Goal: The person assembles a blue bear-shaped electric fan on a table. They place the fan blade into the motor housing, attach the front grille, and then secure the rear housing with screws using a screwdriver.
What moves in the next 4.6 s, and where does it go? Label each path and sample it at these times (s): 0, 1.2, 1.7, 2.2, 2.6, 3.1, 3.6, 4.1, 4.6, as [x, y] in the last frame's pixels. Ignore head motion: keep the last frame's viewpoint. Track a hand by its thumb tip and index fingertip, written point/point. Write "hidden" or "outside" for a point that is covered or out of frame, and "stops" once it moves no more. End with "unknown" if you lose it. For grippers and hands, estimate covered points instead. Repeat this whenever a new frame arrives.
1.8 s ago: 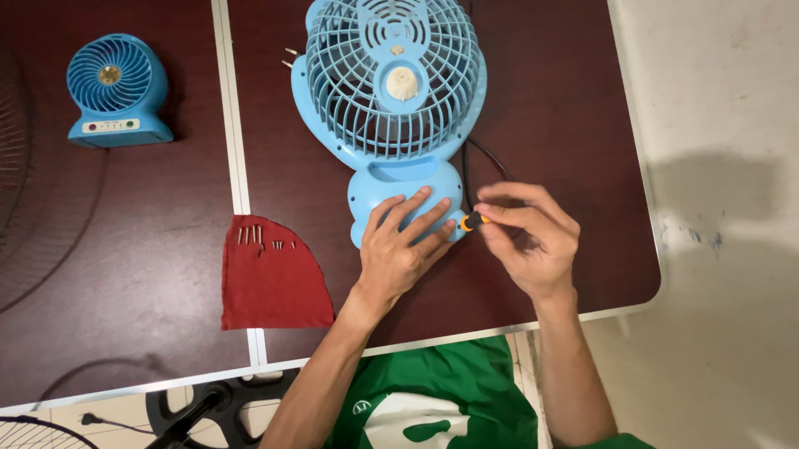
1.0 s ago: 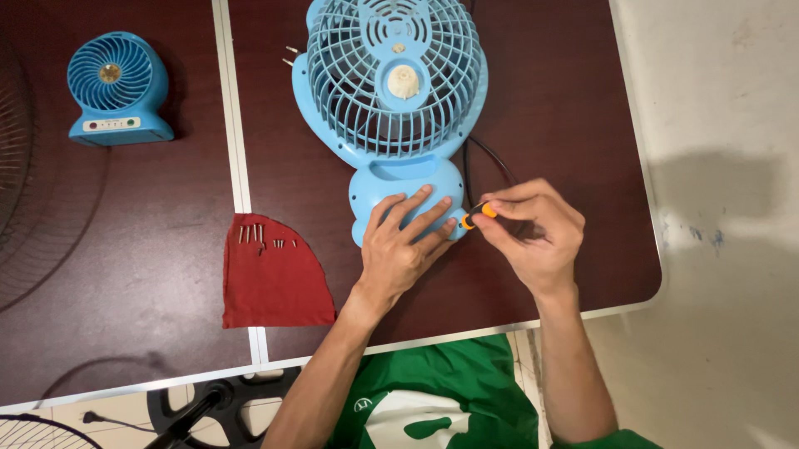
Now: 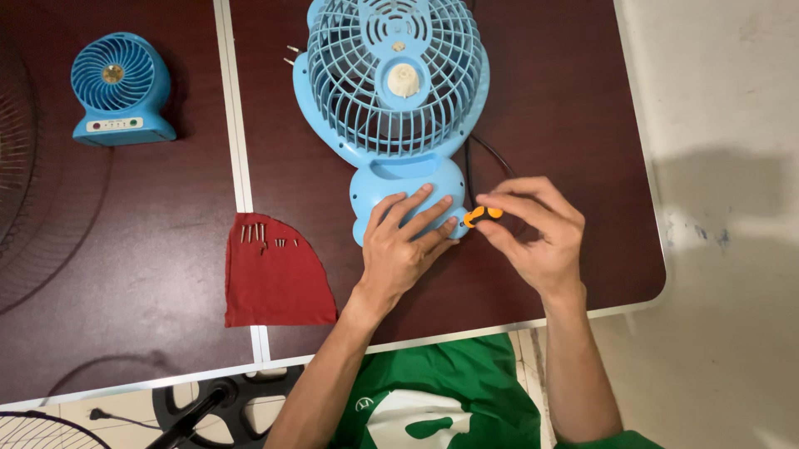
left hand: [454, 240]/[453, 220] [455, 241]/[454, 221] [455, 241]/[454, 222] [456, 242]/[454, 219] [468, 232]/[469, 206] [476, 224]/[479, 195] [481, 225]/[473, 185] [477, 234]/[469, 197] [455, 206]/[459, 198]

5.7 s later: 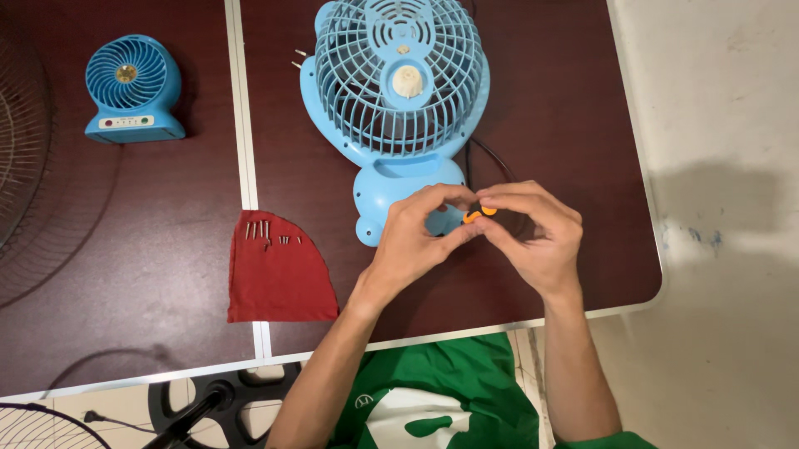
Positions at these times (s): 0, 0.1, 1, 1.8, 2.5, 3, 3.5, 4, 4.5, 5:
orange and black screwdriver: [477, 213] [481, 212] [479, 211] [480, 216] [477, 218] [478, 212] [402, 217] [367, 226] [360, 234] [360, 236]
left hand: [482, 228]/[471, 197] [481, 228]/[471, 197] [464, 216]/[473, 193] [474, 234]/[477, 200] [477, 231]/[473, 197] [475, 228]/[478, 193] [380, 221]/[380, 201] [352, 242]/[350, 226] [361, 241]/[358, 223] [360, 240]/[358, 222]
right hand: [478, 219]/[488, 199] [472, 221]/[490, 198] [476, 221]/[495, 196] [474, 219]/[501, 200] [463, 226]/[484, 197] [466, 217]/[487, 193] [403, 222]/[414, 195] [369, 231]/[369, 204] [369, 239]/[363, 215] [370, 242]/[362, 222]

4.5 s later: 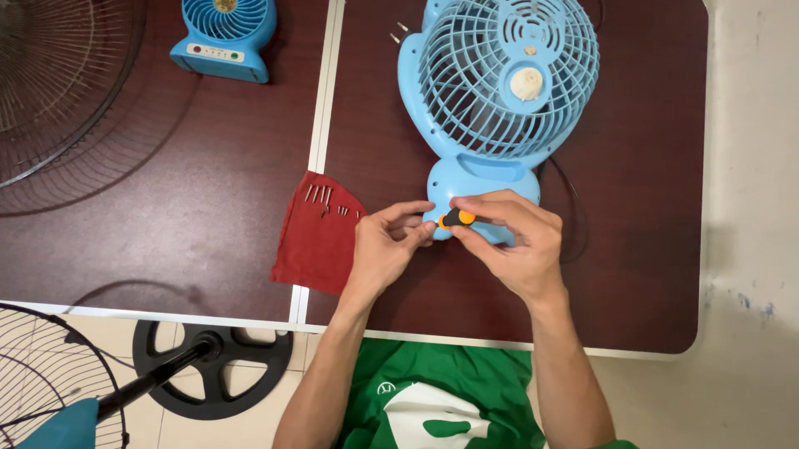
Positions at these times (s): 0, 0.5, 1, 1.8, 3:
orange and black screwdriver: [453, 218] [454, 220] [457, 211] [601, 217] [522, 228]
blue bear-shaped electric fan: [502, 106] [498, 105] [499, 106] [503, 112] [551, 153]
left hand: [432, 225]/[431, 206] [431, 224]/[431, 205] [431, 224]/[431, 206] [555, 243]/[528, 182] [433, 245]/[496, 185]
right hand: [458, 225]/[464, 200] [459, 228]/[463, 206] [462, 210]/[472, 187] [659, 222]/[652, 204] [553, 229]/[558, 213]

